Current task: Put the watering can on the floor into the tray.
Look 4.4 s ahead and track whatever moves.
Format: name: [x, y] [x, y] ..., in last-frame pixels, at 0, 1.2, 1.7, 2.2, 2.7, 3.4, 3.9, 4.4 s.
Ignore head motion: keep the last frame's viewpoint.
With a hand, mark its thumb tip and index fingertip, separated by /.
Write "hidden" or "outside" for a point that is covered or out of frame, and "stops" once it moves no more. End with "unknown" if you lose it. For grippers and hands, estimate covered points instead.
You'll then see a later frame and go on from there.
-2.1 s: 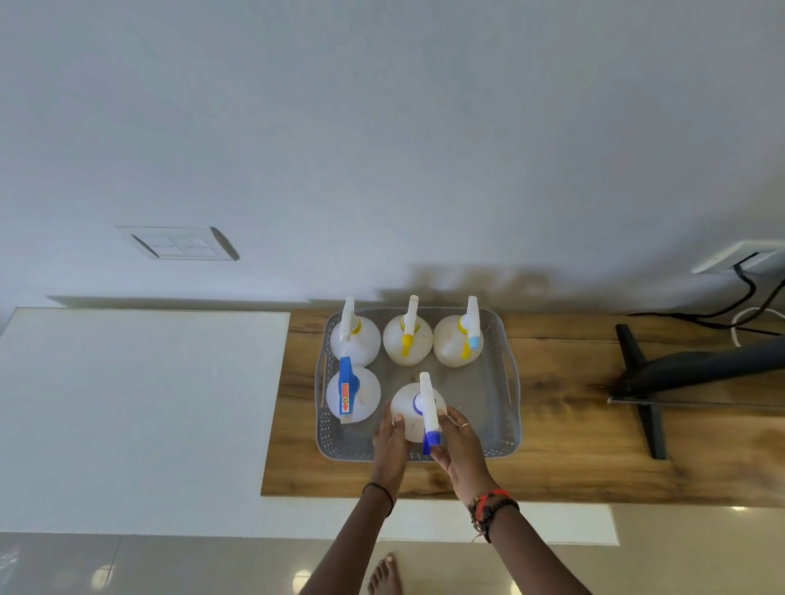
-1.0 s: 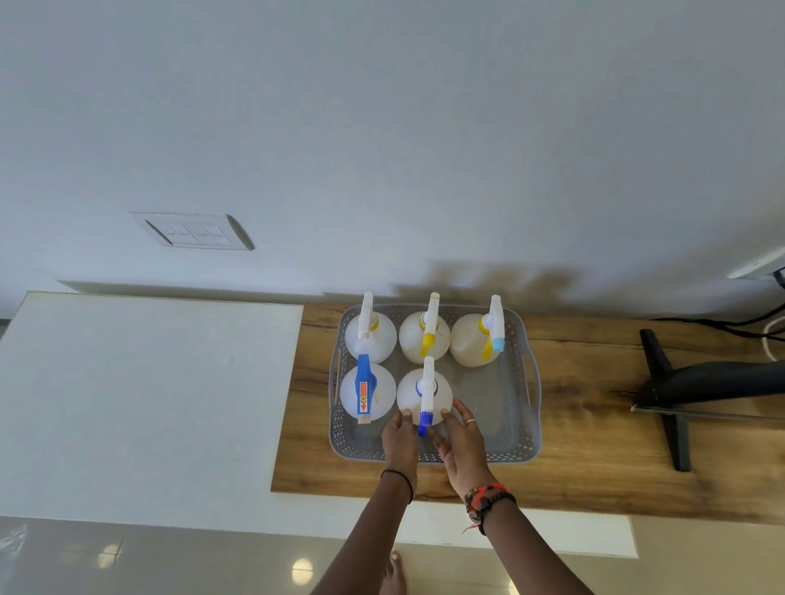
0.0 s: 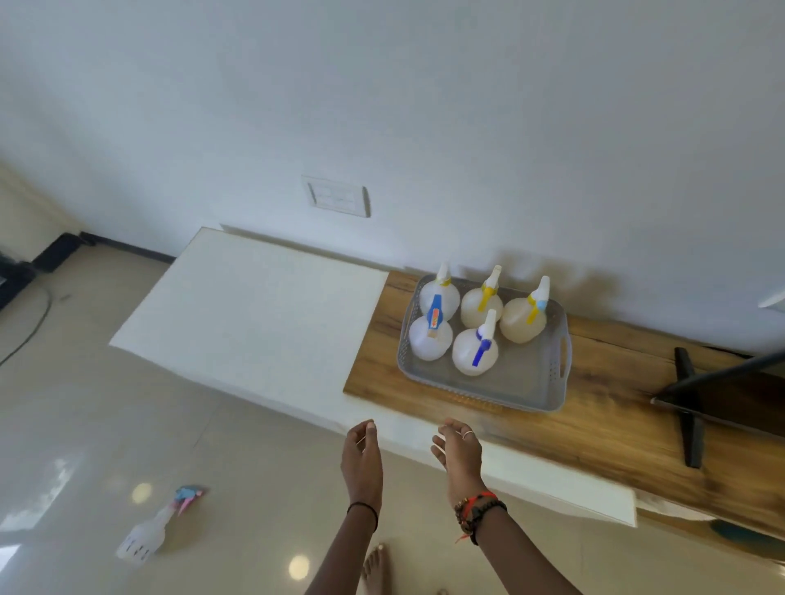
spray bottle with pink and light blue trigger: [152, 531] [152, 531] [152, 531] [152, 531] [164, 532] [109, 508] [79, 472] [102, 456]
left hand: [365, 429]/[369, 425] outside outside [98, 534]/[96, 530] [146, 553]/[131, 543] [78, 533]/[65, 518] [4, 522]/[12, 474] [20, 530]/[42, 455]
right hand: [442, 435]/[437, 428] outside/[127, 583] [85, 558]/[83, 551] [127, 535]/[118, 536] [151, 537]/[154, 539] [97, 512]/[99, 506] [55, 469]/[52, 471] [79, 457]/[82, 458]

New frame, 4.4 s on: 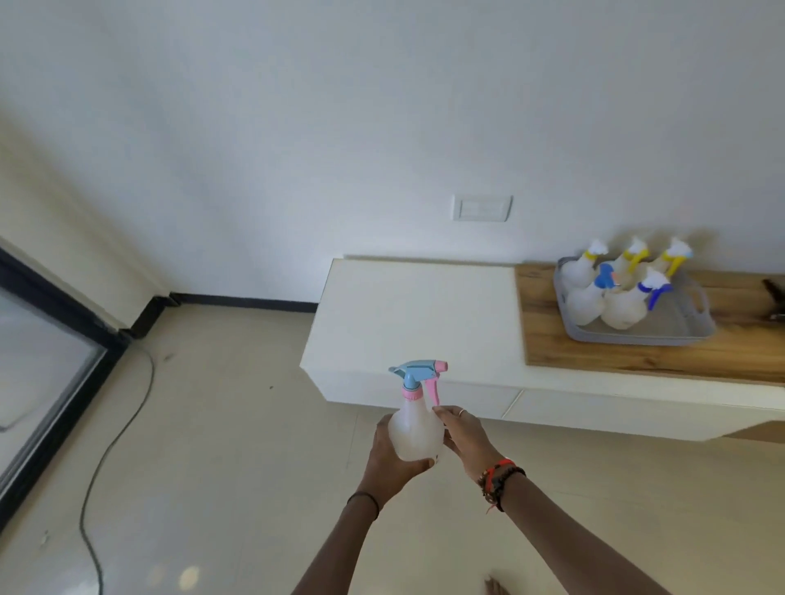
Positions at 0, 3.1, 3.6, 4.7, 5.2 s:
spray bottle with pink and light blue trigger: [415, 424] [671, 313] [670, 309] [664, 305] [664, 305]
left hand: [439, 463]/[406, 416] [674, 302]/[659, 314] [664, 307]/[681, 312] [665, 320]/[675, 318] [662, 348]/[659, 350]
right hand: [440, 410]/[434, 414] [690, 313]/[681, 314] [687, 317]/[672, 318] [708, 322]/[706, 318] [748, 357]/[745, 353]

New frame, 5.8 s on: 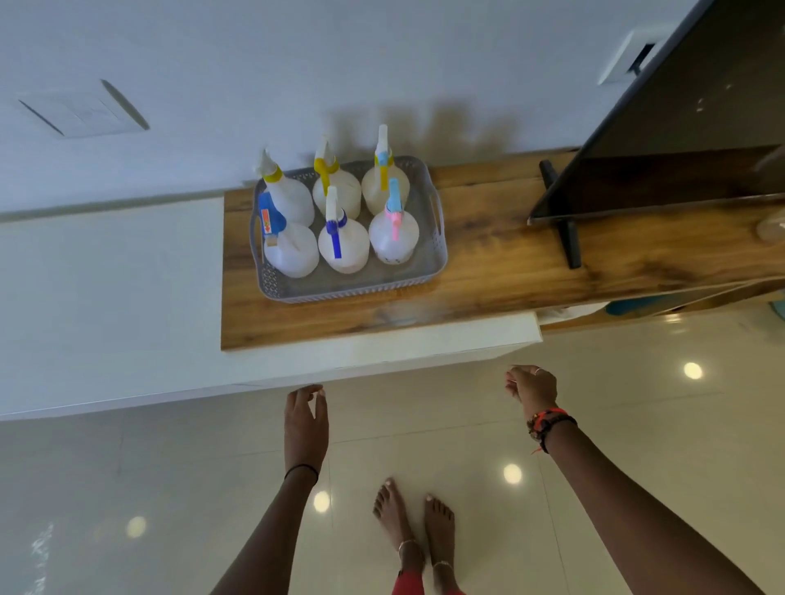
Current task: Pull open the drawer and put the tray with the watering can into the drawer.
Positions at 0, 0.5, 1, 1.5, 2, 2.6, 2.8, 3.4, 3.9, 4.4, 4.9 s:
white drawer: [386, 368] [386, 368] [386, 368] [386, 368] [386, 368] [388, 367] [388, 366] [390, 381] [392, 394] [394, 415] [400, 468]
left hand: [319, 394]/[320, 389] [321, 401]/[318, 393] [318, 393]/[314, 385] [333, 390]/[328, 379] [331, 389]/[325, 377] [335, 391]/[329, 378] [335, 392]/[330, 379] [343, 404]/[336, 388] [331, 417]/[339, 402] [347, 426]/[341, 425] [363, 467]/[340, 463]
right hand: [512, 377]/[510, 375] [523, 383]/[532, 350] [517, 371]/[539, 344] [524, 371]/[539, 343] [534, 361]/[538, 337] [544, 350]/[538, 330] [545, 352]/[537, 330] [540, 369]/[536, 353] [454, 395]/[453, 371] [433, 412]/[423, 404] [437, 460]/[432, 461]

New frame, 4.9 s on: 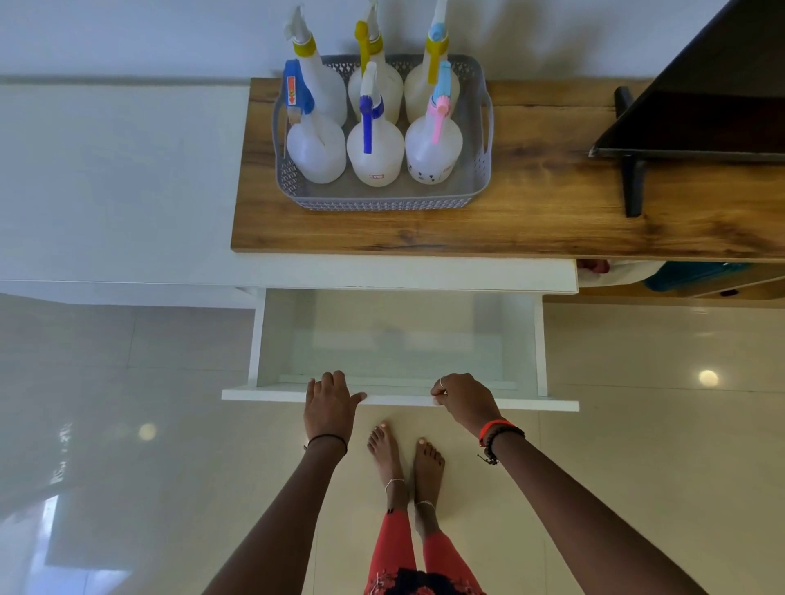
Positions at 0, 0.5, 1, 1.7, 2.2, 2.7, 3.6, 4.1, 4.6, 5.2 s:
white spray bottle with dark blue nozzle: [375, 144] [375, 144] [375, 144] [375, 144] [375, 144] [375, 144] [377, 156] [374, 190] [372, 253] [377, 344]
spray bottle with pink and light blue trigger: [434, 142] [434, 142] [434, 142] [434, 142] [434, 142] [434, 142] [437, 154] [437, 190] [438, 256] [445, 349]
gray perforated plastic tray: [383, 136] [383, 136] [383, 136] [383, 136] [383, 136] [383, 136] [387, 145] [388, 179] [385, 241] [390, 332]
white drawer: [400, 399] [402, 428] [405, 446] stops
left hand: [362, 390]/[340, 382] [361, 422]/[340, 410] [357, 437]/[343, 428] [321, 312]/[326, 317] [241, 179]/[254, 177] [275, 104]/[288, 129] [286, 116]/[296, 125] [281, 146]/[291, 158] [272, 202]/[282, 212] [275, 290]/[286, 300]
right hand: [440, 396]/[435, 397] [444, 430]/[436, 427] [444, 441]/[436, 442] [471, 298]/[475, 300] [523, 144]/[522, 139] [502, 101]/[497, 115] [483, 110]/[477, 121] [487, 146]/[479, 157] [495, 212]/[480, 215] [503, 300]/[490, 303]

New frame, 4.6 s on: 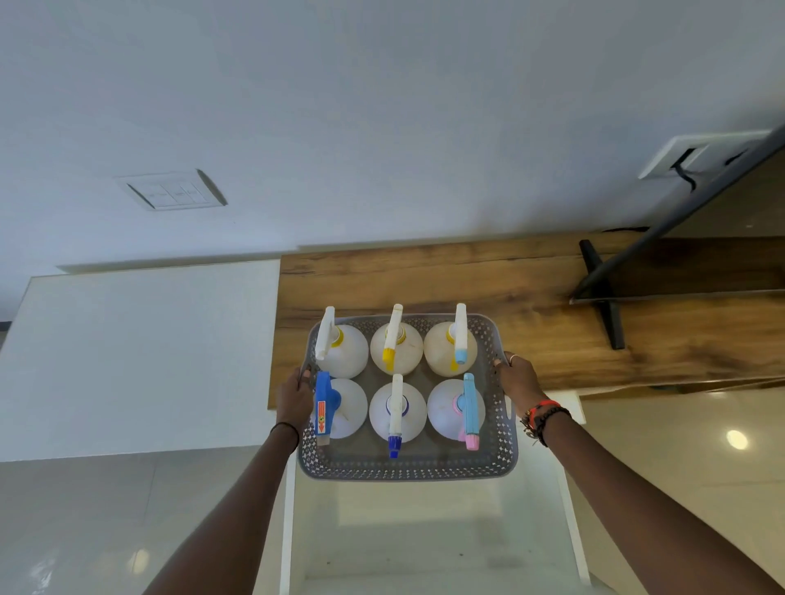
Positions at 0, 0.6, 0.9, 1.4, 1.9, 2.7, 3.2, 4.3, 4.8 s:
white spray bottle with dark blue nozzle: [397, 411] [410, 502] [419, 526] [423, 551] [427, 549] [425, 532] [422, 520] [420, 500] [420, 497]
spray bottle with pink and light blue trigger: [456, 409] [474, 502] [482, 526] [484, 548] [488, 546] [477, 527] [469, 516] [463, 498] [463, 494]
gray perforated plastic tray: [407, 397] [421, 487] [429, 511] [432, 532] [436, 531] [433, 515] [429, 506] [426, 486] [426, 483]
left hand: [308, 376]/[316, 379] [314, 459]/[323, 464] [322, 484]/[330, 485] [327, 515]/[333, 513] [336, 519]/[340, 516] [344, 503]/[348, 502] [349, 493]/[350, 487] [352, 474]/[353, 469] [357, 473]/[353, 466]
right hand: [500, 363]/[486, 363] [520, 446]/[508, 447] [527, 470]/[515, 468] [530, 491]/[516, 482] [528, 488]/[516, 482] [507, 474]/[498, 472] [496, 467]/[491, 465] [488, 456]/[484, 453] [485, 453]/[487, 447]

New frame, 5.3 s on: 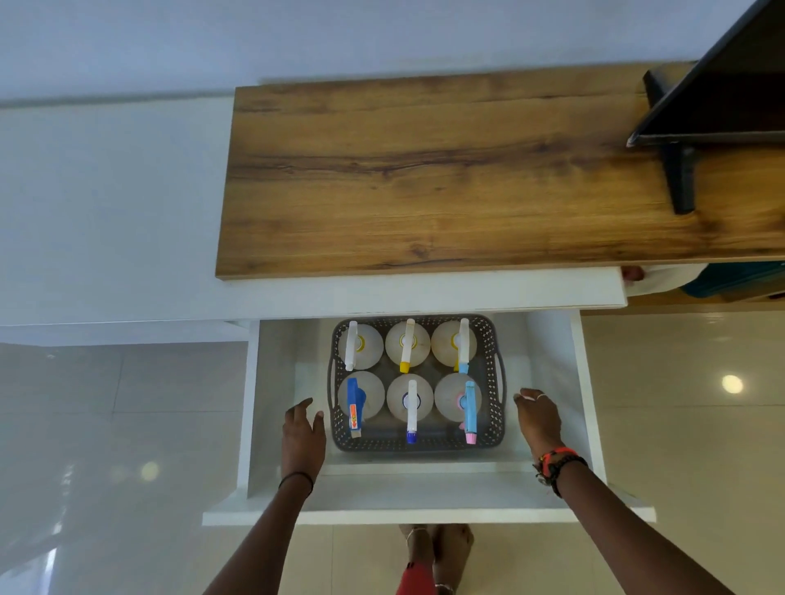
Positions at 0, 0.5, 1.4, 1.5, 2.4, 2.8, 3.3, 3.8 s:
white spray bottle with dark blue nozzle: [410, 399] [410, 399] [410, 381] [410, 369] [408, 329] hidden hidden hidden
spray bottle with pink and light blue trigger: [459, 397] [459, 397] [459, 378] [458, 369] [455, 327] hidden hidden hidden
gray perforated plastic tray: [417, 384] [417, 384] [416, 369] [416, 362] [416, 342] [415, 330] hidden hidden
white drawer: [427, 513] [427, 513] [427, 479] [426, 466] [427, 394] [426, 362] [423, 327] [423, 321]
left hand: [318, 418]/[310, 404] [382, 504]/[382, 491] [388, 477]/[380, 451] [391, 465]/[372, 439] [373, 397]/[377, 401] [321, 380]/[371, 379] [313, 345]/[356, 353] [314, 325]/[356, 333]
right hand: [519, 398]/[521, 393] [475, 473]/[471, 464] [440, 472]/[469, 462] [441, 460]/[474, 457] [476, 388]/[487, 393] [530, 358]/[501, 373] [545, 326]/[508, 345] [546, 310]/[516, 330]

